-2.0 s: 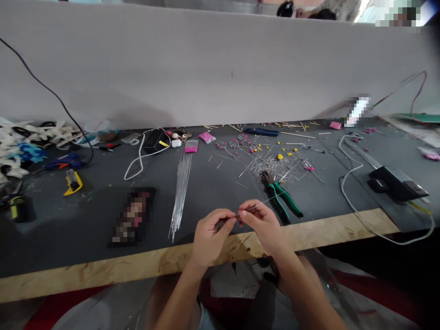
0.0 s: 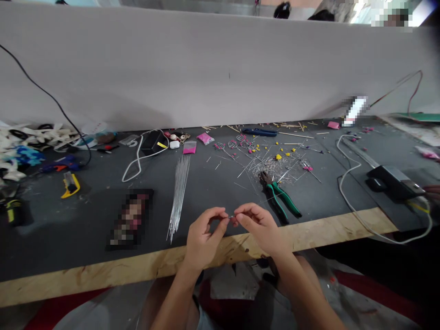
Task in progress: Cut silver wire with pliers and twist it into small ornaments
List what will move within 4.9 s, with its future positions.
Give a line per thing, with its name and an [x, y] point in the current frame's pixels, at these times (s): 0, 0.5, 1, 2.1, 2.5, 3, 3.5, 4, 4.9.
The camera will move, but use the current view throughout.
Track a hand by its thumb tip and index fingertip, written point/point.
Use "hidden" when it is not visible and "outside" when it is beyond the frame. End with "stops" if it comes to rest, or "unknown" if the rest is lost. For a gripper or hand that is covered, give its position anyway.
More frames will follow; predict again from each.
green and black pliers: [274, 191] [274, 191] [274, 191] [274, 191] [274, 191] [274, 191] [274, 191] [274, 191] [286, 196]
thin silver wire with bead: [238, 218] [238, 217] [246, 218] [232, 214] [221, 214] [232, 217] [243, 221] [229, 212] [214, 212]
left hand: [225, 220]/[224, 211] [228, 222]/[229, 220] [227, 221]/[229, 217] [222, 217]/[225, 216] [218, 214]/[220, 213] [223, 235]/[223, 239] [247, 234]/[248, 221] [231, 217]/[235, 220] [211, 219]/[216, 216]
right hand: [238, 216]/[236, 213] [237, 217]/[237, 215] [236, 220]/[237, 219] [244, 208]/[243, 209] [263, 198]/[263, 197] [262, 214]/[256, 214] [243, 239]/[243, 252] [273, 202]/[277, 195] [286, 202]/[283, 197]

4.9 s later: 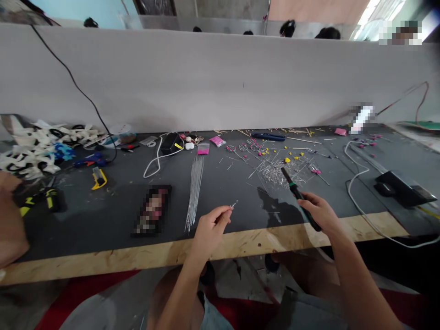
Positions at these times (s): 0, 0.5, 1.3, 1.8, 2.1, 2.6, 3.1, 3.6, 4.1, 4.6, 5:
green and black pliers: [298, 194] [273, 217] [257, 220] [259, 220] [260, 220] [260, 221] [261, 220] [260, 222] [259, 223] [253, 221] [250, 221]
left hand: [230, 212]/[233, 210] [234, 207]/[239, 204] [233, 208]/[239, 204] [233, 207]/[239, 203] [233, 208]/[239, 202] [233, 209]/[241, 204] [231, 209]/[238, 204] [228, 212]/[236, 206] [231, 211]/[234, 205] [227, 207]/[228, 205] [227, 207]/[230, 206]
right hand: [297, 201]/[293, 197] [274, 226]/[268, 217] [264, 239]/[254, 230] [264, 238]/[257, 234] [266, 240]/[255, 231] [269, 242]/[260, 237] [269, 238]/[264, 237] [270, 239]/[264, 235] [268, 240]/[262, 236] [262, 240]/[255, 235] [262, 241]/[252, 236]

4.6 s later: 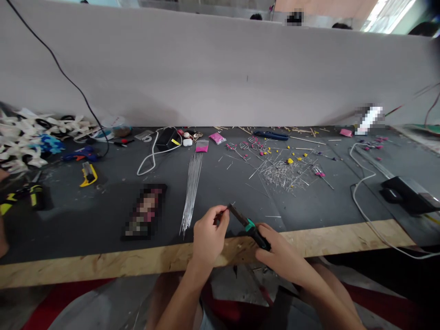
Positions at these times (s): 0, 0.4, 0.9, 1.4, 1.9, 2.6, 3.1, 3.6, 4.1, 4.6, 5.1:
green and black pliers: [254, 231] [252, 232] [252, 230] [251, 226] [253, 226] [257, 209] [260, 207] [257, 210] stops
thin silver wire with bead: [228, 208] [228, 208] [228, 207] [224, 206] [217, 199] [250, 220] [255, 220] [251, 222] stops
left hand: [226, 212]/[227, 209] [226, 212]/[229, 211] [225, 213]/[229, 211] [225, 209]/[225, 210] [219, 202]/[219, 199] [253, 221]/[253, 226] [257, 223]/[255, 227] [253, 224]/[250, 228] [251, 226]/[247, 230] [248, 225]/[250, 228] [248, 225]/[251, 234]
right hand: [262, 249]/[254, 244] [262, 251]/[252, 245] [260, 246]/[256, 244] [259, 242]/[252, 238] [265, 242]/[252, 234] [252, 220]/[249, 217] [255, 219]/[253, 219] [253, 220]/[250, 219] stops

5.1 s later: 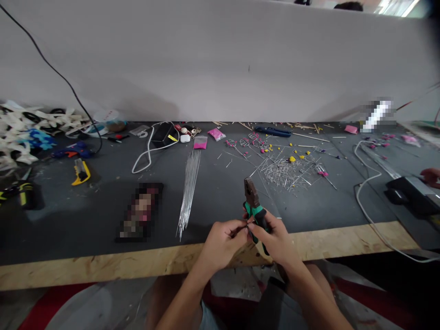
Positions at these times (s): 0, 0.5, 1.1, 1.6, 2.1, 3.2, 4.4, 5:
green and black pliers: [256, 214] [254, 215] [254, 215] [256, 217] [254, 216] [259, 209] [267, 208] [274, 201]
thin silver wire with bead: [247, 225] [246, 226] [246, 227] [248, 227] [245, 225] [249, 219] [249, 222] [249, 207]
left hand: [248, 229]/[251, 238] [247, 231]/[250, 238] [247, 232]/[249, 240] [249, 232]/[251, 239] [247, 229]/[249, 234] [246, 222]/[252, 224] [236, 226]/[245, 226] [209, 206]/[208, 197]
right hand: [250, 224]/[247, 221] [249, 225]/[247, 223] [249, 225]/[245, 224] [252, 227]/[248, 225] [250, 224]/[247, 223] [254, 218]/[251, 216] [262, 218]/[257, 213] [269, 206]/[264, 201]

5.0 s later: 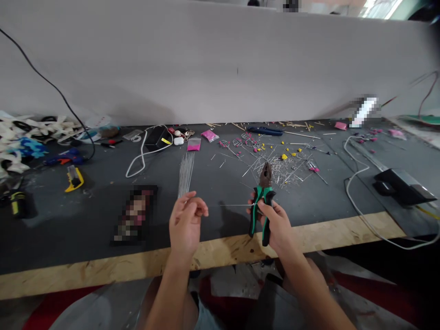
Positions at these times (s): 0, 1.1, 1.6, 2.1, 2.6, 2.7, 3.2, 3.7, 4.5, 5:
green and black pliers: [263, 197] [251, 203] [251, 203] [259, 210] [248, 227] [245, 228] [238, 232] [238, 233] [248, 220] [254, 214]
thin silver wire with bead: [240, 204] [222, 215] [221, 215] [212, 208] [207, 208] [206, 208] [200, 219] [198, 219] [218, 205] [224, 200]
black smartphone: [135, 214] [135, 214] [135, 214] [135, 214] [135, 214] [135, 214] [135, 214] [135, 214] [135, 214] [133, 205]
left hand: [201, 204]/[199, 196] [238, 216]/[238, 215] [236, 214]/[236, 213] [216, 208]/[215, 205] [215, 206]/[215, 202] [214, 206]/[214, 202] [217, 208]/[219, 206] [214, 207]/[217, 205] [189, 208]/[187, 200] unknown
right hand: [258, 202]/[255, 198] [244, 213]/[240, 209] [244, 211]/[241, 208] [259, 215]/[254, 211] [255, 243]/[250, 238] [253, 247]/[251, 243] [245, 258]/[242, 250] [242, 255]/[231, 240] [248, 233]/[244, 230] [253, 228]/[248, 224]

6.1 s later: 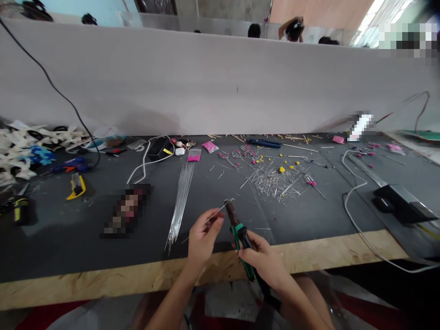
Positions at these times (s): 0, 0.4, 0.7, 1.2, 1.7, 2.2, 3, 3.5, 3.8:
green and black pliers: [240, 234] [238, 238] [235, 237] [233, 241] [227, 235] [228, 241] [234, 254] [235, 252] [235, 251]
thin silver wire with bead: [209, 220] [204, 228] [200, 228] [198, 226] [185, 226] [186, 234] [185, 268] [187, 268] [192, 259]
left hand: [221, 218]/[219, 211] [218, 215]/[220, 211] [214, 216]/[216, 213] [211, 216]/[214, 214] [201, 215]/[204, 212] [199, 223]/[203, 219] [204, 243]/[206, 238] [205, 242]/[207, 236] [204, 240]/[207, 234]
right hand: [241, 252]/[238, 250] [243, 258]/[239, 254] [241, 258]/[236, 254] [240, 263]/[231, 254] [234, 255]/[228, 251] [233, 258]/[225, 254] [239, 275]/[222, 262] [240, 269]/[238, 271] [242, 269]/[237, 269]

